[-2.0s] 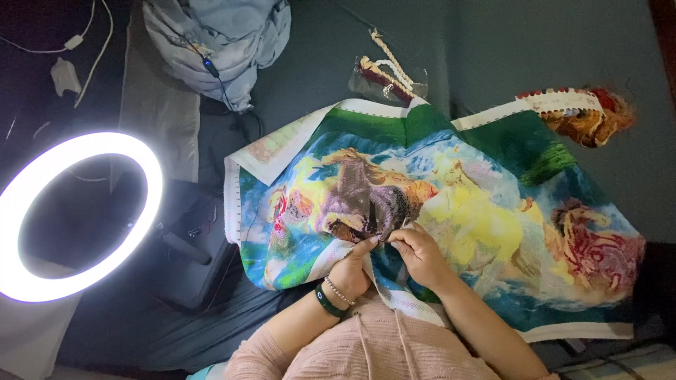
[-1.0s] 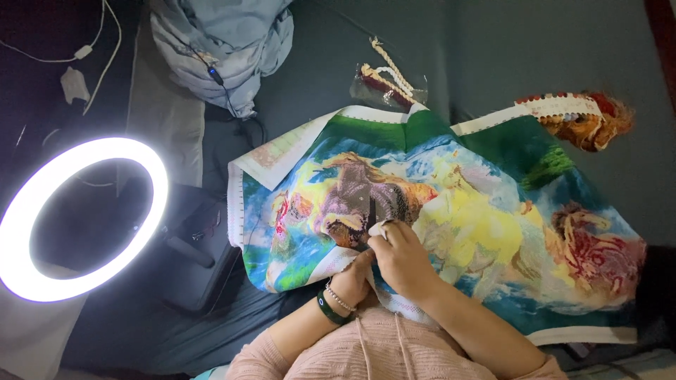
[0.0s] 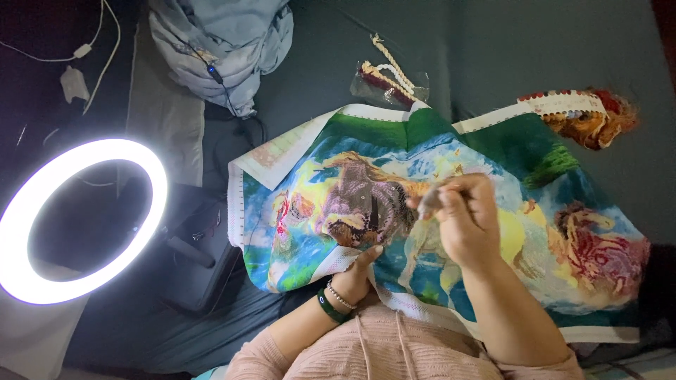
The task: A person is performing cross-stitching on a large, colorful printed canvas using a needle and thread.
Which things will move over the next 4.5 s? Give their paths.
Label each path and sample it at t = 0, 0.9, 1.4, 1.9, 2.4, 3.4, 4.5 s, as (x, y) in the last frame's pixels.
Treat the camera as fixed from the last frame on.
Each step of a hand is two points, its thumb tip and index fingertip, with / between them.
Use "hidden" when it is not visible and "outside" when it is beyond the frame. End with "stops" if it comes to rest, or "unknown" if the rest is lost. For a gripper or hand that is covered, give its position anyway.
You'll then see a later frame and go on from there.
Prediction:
needle with dark thread: (433, 192) (458, 201) (389, 246) (387, 243) (387, 242) (386, 240) (381, 242)
left hand: (387, 220)/(400, 220) (381, 231)/(382, 228) (372, 227)/(366, 223) (369, 230)/(368, 229) (377, 232)/(375, 229) (379, 237)/(380, 231) (378, 238)/(380, 237)
right hand: (445, 195)/(443, 192) (448, 209)/(451, 206) (393, 250)/(392, 244) (394, 248)/(390, 243) (395, 246)/(390, 243) (393, 240)/(391, 238) (384, 241)/(385, 235)

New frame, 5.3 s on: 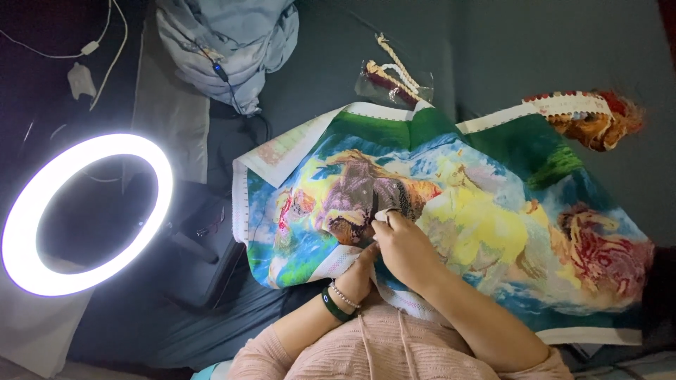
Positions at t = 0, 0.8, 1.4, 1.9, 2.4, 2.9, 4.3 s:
needle with dark thread: (373, 232) (445, 222) (508, 223) (390, 244) (390, 241) (388, 240) (378, 233)
left hand: (377, 235)/(384, 234) (378, 238)/(370, 223) (378, 239)/(382, 229) (383, 236)/(379, 232) (381, 233)/(374, 224) (380, 235)/(379, 232) (382, 230)/(384, 238)
right hand: (375, 234)/(375, 225) (455, 237)/(450, 228) (510, 232)/(514, 238) (395, 248)/(395, 244) (395, 245)/(393, 241) (396, 244)/(393, 242) (385, 232)/(381, 226)

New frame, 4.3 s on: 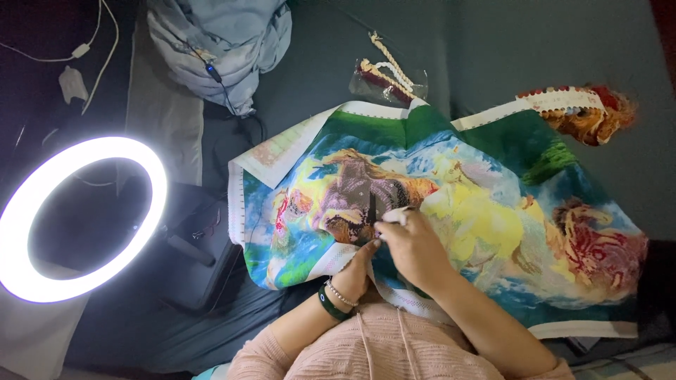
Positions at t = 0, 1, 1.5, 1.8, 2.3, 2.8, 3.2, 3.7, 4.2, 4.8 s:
needle with dark thread: (377, 232) (509, 202) (490, 212) (389, 237) (385, 240) (385, 239) (384, 240) (384, 241) (379, 242) (384, 234)
left hand: (381, 229)/(382, 237) (374, 241)/(370, 231) (376, 240)/(383, 235) (377, 234)/(384, 236) (378, 232)/(376, 227) (380, 237)/(377, 230) (377, 231)/(383, 227) (373, 235)/(380, 230) (372, 234)/(379, 231) (387, 224)/(376, 238)
right hand: (384, 231)/(380, 225) (524, 205)/(523, 210) (493, 213)/(494, 213) (405, 245)/(393, 235) (394, 245)/(390, 241) (392, 243)/(389, 239) (389, 239)/(387, 236) (389, 239)/(386, 239) (384, 238)/(387, 238) (388, 235)/(386, 228)

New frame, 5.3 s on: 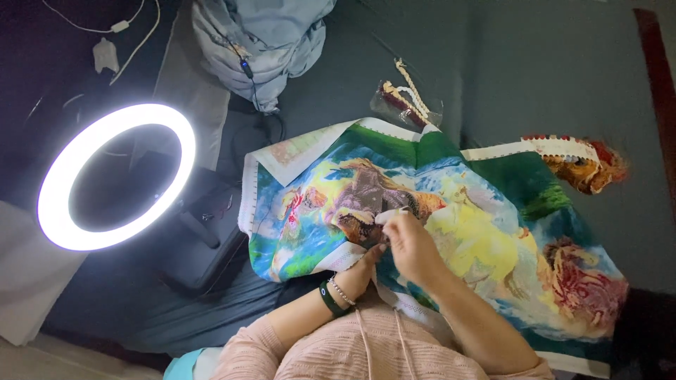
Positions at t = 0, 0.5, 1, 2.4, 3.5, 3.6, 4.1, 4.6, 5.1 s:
printed horse cross-stitch canvas: (433, 229) (437, 227) (437, 226) (443, 223) stops
needle with dark thread: (382, 231) (461, 227) (514, 254) (394, 241) (391, 243) (391, 241) (379, 237) (501, 259) (435, 237)
left hand: (393, 235)/(380, 232) (387, 222)/(376, 230) (369, 265)/(379, 236) (389, 235)/(378, 229) (386, 237)/(383, 234) (385, 230)/(380, 227) (395, 232)/(377, 224) (364, 266)/(380, 242) (384, 264)/(382, 241)
right hand: (386, 229)/(388, 230) (464, 232)/(459, 229) (514, 259)/(514, 260) (401, 247)/(396, 242) (396, 242)/(396, 240) (398, 242)/(397, 238) (385, 239)/(385, 238) (507, 266)/(504, 265) (441, 243)/(439, 236)

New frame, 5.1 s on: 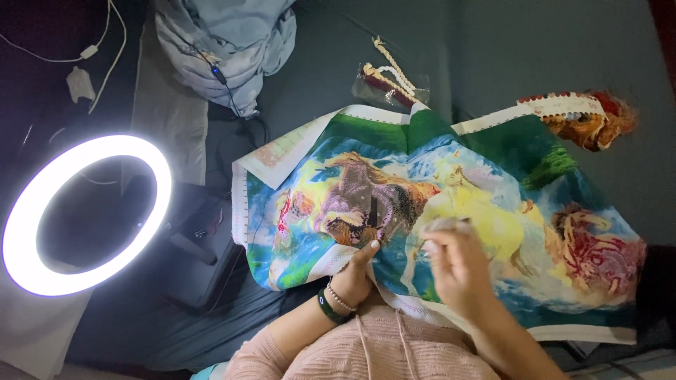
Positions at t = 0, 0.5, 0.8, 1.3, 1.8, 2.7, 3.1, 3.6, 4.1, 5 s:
needle with dark thread: (423, 237) (387, 245) (389, 244) (388, 243) (387, 243) (386, 237) (373, 239) (474, 217) (405, 229) (388, 244)
left hand: (380, 265)/(372, 244) (381, 233)/(387, 236) (385, 236)/(385, 238) (385, 237)/(382, 232) (382, 233)/(385, 231) (383, 241)/(385, 240) (380, 235)/(387, 236) (379, 265)/(376, 244) (375, 262)/(362, 235) (379, 248)/(368, 259)
right hand: (430, 244)/(427, 236) (393, 251)/(391, 246) (397, 250)/(393, 247) (397, 248)/(393, 245) (395, 247)/(392, 243) (393, 238)/(388, 233) (384, 238)/(380, 236) (482, 221)/(481, 221) (413, 233)/(409, 228) (396, 251)/(391, 248)

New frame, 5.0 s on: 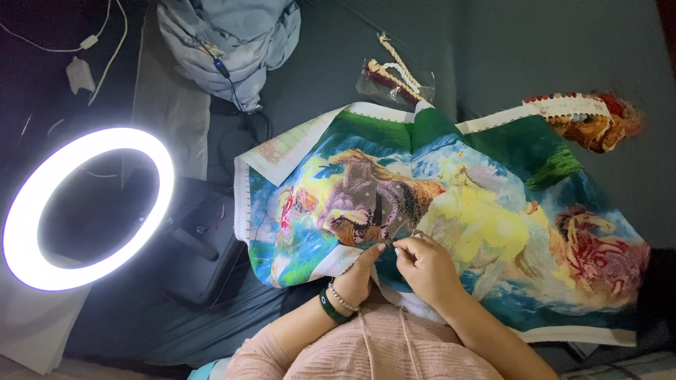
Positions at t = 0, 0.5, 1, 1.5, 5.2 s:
printed horse cross-stitch canvas: (440, 214) (441, 215) (441, 214) (441, 214) (467, 203)
left hand: (381, 247)/(368, 258) (386, 242)/(368, 253) (382, 245)/(375, 252) (389, 239)/(385, 247) (295, 290)/(330, 274)
right hand: (398, 251)/(394, 248) (400, 251)/(394, 248) (400, 251)/(395, 247) (399, 250)/(394, 247) (654, 336)/(663, 338)

